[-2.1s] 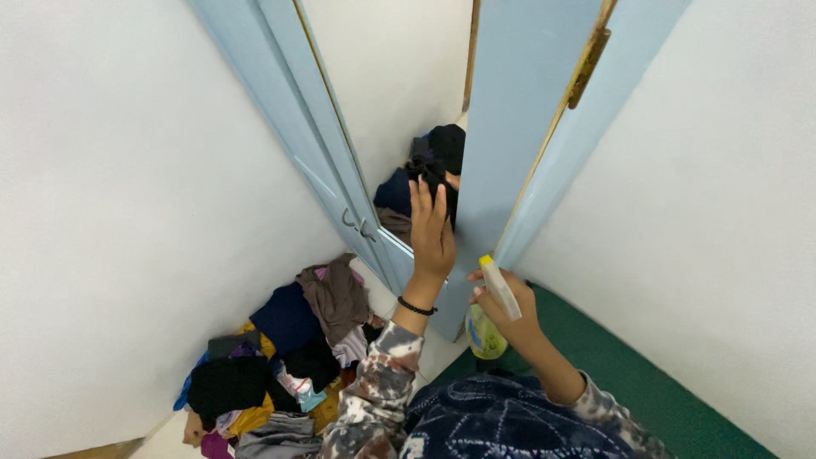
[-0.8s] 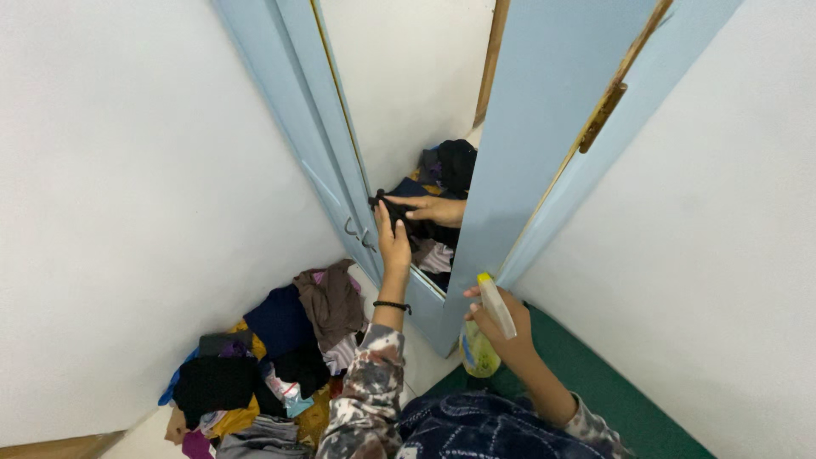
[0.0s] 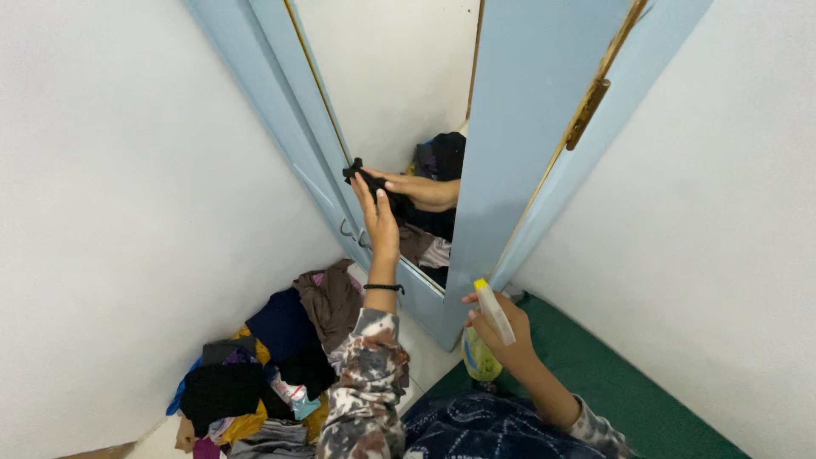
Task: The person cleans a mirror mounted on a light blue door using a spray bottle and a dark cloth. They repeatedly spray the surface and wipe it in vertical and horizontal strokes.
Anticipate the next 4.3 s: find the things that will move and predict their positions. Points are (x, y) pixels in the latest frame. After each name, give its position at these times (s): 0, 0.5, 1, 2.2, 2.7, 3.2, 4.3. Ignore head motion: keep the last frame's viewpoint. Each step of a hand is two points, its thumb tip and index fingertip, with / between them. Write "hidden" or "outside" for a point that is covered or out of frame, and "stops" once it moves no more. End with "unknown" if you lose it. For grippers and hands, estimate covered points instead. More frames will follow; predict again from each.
black cloth: (370, 186) (394, 232) (390, 236) (393, 241) (426, 264) (438, 259) (422, 211)
spray bottle with yellow nozzle: (486, 334) (487, 343) (495, 346) (495, 346) (490, 351) (483, 371) (502, 362)
left hand: (380, 190)/(357, 173) (383, 220)/(372, 216) (374, 222)/(375, 217) (372, 227)/(382, 224) (415, 258)/(410, 246) (434, 257)/(418, 244) (429, 217)/(403, 194)
right hand: (474, 315)/(471, 296) (474, 322)/(471, 305) (483, 326)/(479, 310) (482, 326)/(478, 308) (478, 332)/(474, 316) (474, 347)/(473, 330) (490, 341)/(487, 323)

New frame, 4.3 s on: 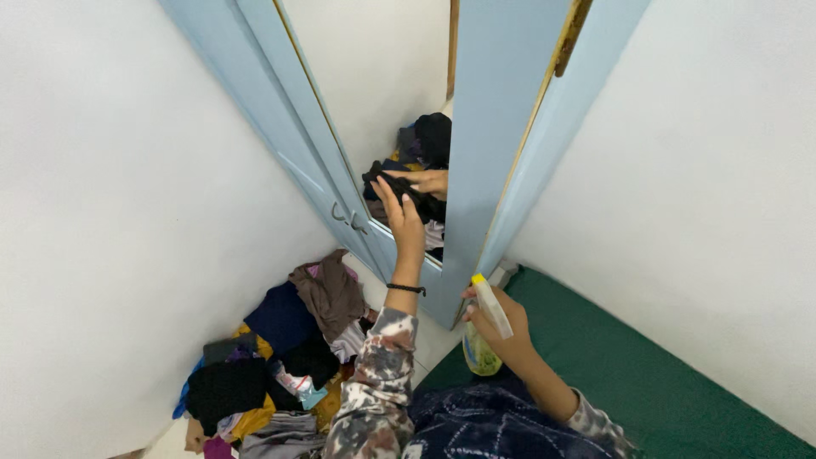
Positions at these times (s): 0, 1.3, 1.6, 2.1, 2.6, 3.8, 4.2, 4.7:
black cloth: (398, 190) (399, 204) (406, 155) (404, 117) (409, 115) (427, 230) (453, 245) (460, 240)
spray bottle with yellow nozzle: (486, 329) (494, 315) (489, 314) (496, 316) (496, 316) (509, 340) (511, 340) (536, 336)
left hand: (405, 195)/(377, 175) (396, 205)/(379, 193) (418, 184)/(402, 152) (419, 151)/(399, 110) (431, 156)/(415, 115) (429, 230)/(413, 220) (456, 241)/(448, 223) (462, 238)/(455, 221)
right hand: (473, 310)/(469, 293) (478, 297)/(473, 281) (475, 298)/(468, 282) (481, 297)/(475, 281) (483, 297)/(477, 281) (497, 319)/(497, 301) (505, 317)/(506, 301) (529, 314)/(528, 298)

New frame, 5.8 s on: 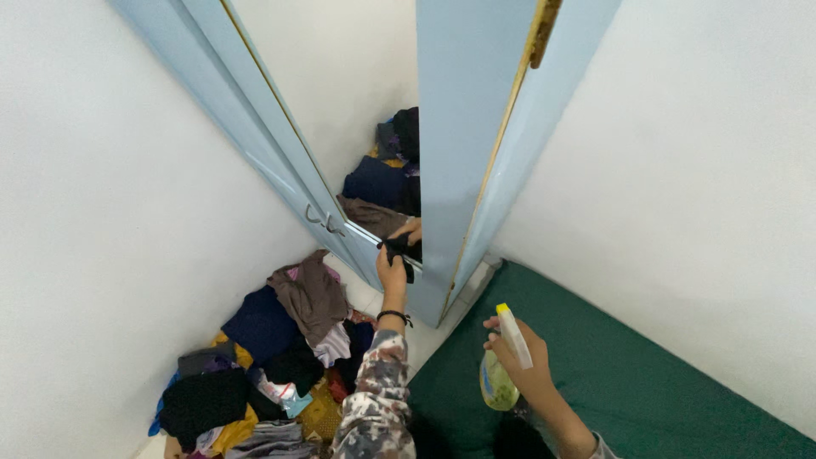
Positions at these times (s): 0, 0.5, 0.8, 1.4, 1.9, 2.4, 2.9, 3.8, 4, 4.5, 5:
black cloth: (398, 254) (362, 243) (380, 247) (392, 209) (384, 185) (401, 196) (403, 224) (386, 195) (386, 217) (383, 167) (364, 136)
spray bottle with yellow nozzle: (505, 361) (478, 361) (476, 351) (483, 338) (494, 335) (501, 341) (504, 346) (489, 354) (491, 357) (482, 347) (473, 317)
left hand: (397, 255)/(390, 239) (365, 242)/(347, 227) (380, 246)/(368, 229) (395, 210)/(370, 191) (401, 202)/(376, 178) (415, 216)/(394, 192) (407, 226)/(385, 209) (403, 210)/(380, 186) (387, 219)/(367, 200) (411, 206)/(391, 169) (397, 182)/(381, 137)
right hand: (494, 336)/(493, 321) (470, 338)/(470, 322) (470, 329)/(470, 314) (476, 315)/(473, 298) (485, 312)/(483, 296) (490, 317)/(488, 300) (490, 321)/(489, 304) (474, 331)/(473, 316) (476, 335)/(475, 319) (469, 325)/(467, 308) (461, 296)/(455, 282)

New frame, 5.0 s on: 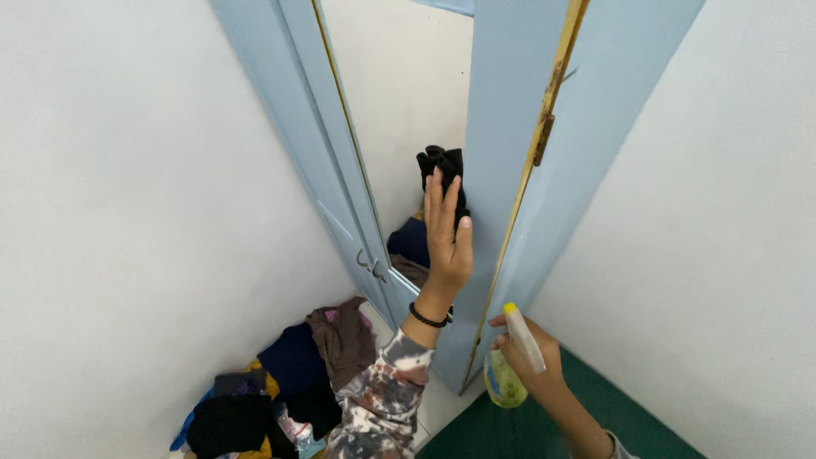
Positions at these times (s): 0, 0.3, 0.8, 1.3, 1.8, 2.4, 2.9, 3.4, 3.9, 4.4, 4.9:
black cloth: (444, 177) (438, 131) (422, 63) (429, 68) (392, 74) (392, 128) (447, 174) (404, 167) (392, 186) (417, 212) (415, 211)
spray bottle with yellow nozzle: (513, 360) (506, 329) (502, 321) (510, 330) (512, 330) (525, 347) (522, 355) (518, 354) (512, 357) (508, 357) (506, 361)
left hand: (465, 218)/(457, 180) (459, 181)/(453, 137) (445, 96)/(422, 38) (457, 132)/(446, 73) (402, 98)/(384, 51) (393, 148)/(379, 111) (470, 222)/(453, 175) (415, 184)/(395, 154) (396, 194)/(375, 173) (431, 226)/(407, 200) (440, 237)/(411, 205)
right hand: (502, 337)/(498, 323) (495, 309)/(489, 290) (483, 300)/(479, 278) (491, 307)/(486, 287) (500, 307)/(493, 287) (515, 321)/(510, 304) (510, 326)/(506, 314) (507, 329)/(503, 314) (504, 334)/(499, 317) (500, 334)/(495, 317) (497, 336)/(494, 316)

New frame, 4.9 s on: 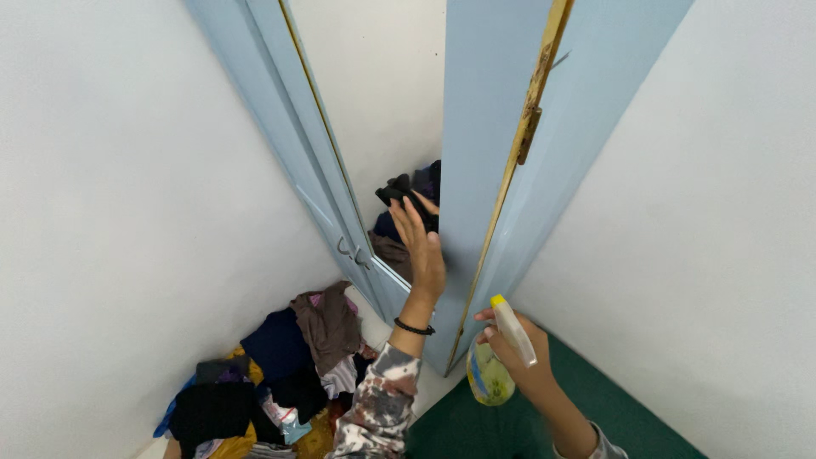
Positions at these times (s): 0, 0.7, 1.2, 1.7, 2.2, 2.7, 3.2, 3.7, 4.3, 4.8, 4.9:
black cloth: (409, 205) (385, 237) (404, 234) (381, 248) (418, 295) (414, 264) (429, 273) (434, 269) (434, 272) (430, 253) (424, 239)
spray bottle with yellow nozzle: (498, 354) (503, 368) (498, 364) (498, 371) (497, 368) (506, 366) (510, 373) (508, 378) (506, 382) (499, 382) (498, 382)
left hand: (434, 232)/(404, 199) (380, 235)/(362, 223) (407, 247)/(383, 221) (372, 241)/(360, 233) (401, 287)/(400, 278) (396, 261)/(395, 240) (423, 266)/(412, 247) (446, 282)/(424, 244) (443, 283)/(420, 250) (441, 268)/(417, 230) (443, 255)/(413, 220)
right hand: (490, 330)/(487, 310) (495, 345)/(491, 329) (490, 339)/(486, 324) (490, 348)/(488, 334) (491, 346)/(490, 328) (503, 342)/(500, 324) (504, 350)/(503, 330) (502, 356)/(500, 334) (499, 360)/(495, 341) (491, 359)/(488, 340) (490, 360)/(489, 341)

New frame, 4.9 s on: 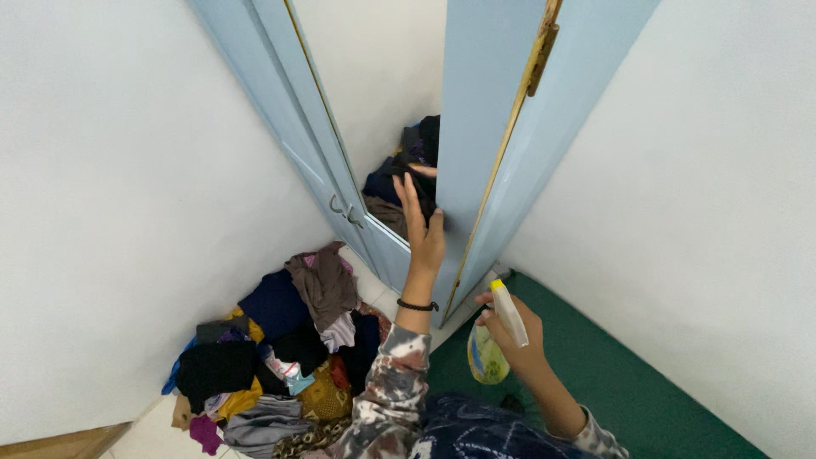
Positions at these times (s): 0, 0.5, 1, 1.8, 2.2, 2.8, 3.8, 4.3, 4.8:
black cloth: (418, 195) (416, 231) (422, 261) (398, 243) (410, 245) (393, 222) (392, 224) (398, 242) (381, 216)
spray bottle with yellow nozzle: (496, 334) (493, 349) (490, 357) (502, 365) (493, 359) (490, 369) (487, 365) (494, 363) (491, 360)
left hand: (439, 211)/(406, 176) (407, 223)/(390, 212) (406, 250)/(403, 244) (376, 226)/(399, 223) (385, 236)/(397, 226) (367, 211)/(381, 204) (373, 210)/(367, 208) (377, 227)/(384, 220) (360, 204)/(358, 199)
right hand: (488, 314)/(486, 296) (486, 326)/(484, 310) (484, 333)/(484, 315) (496, 340)/(495, 325) (486, 333)/(486, 316) (481, 344)/(480, 329) (478, 342)/(477, 326) (485, 337)/(485, 322) (483, 335)/(482, 323)

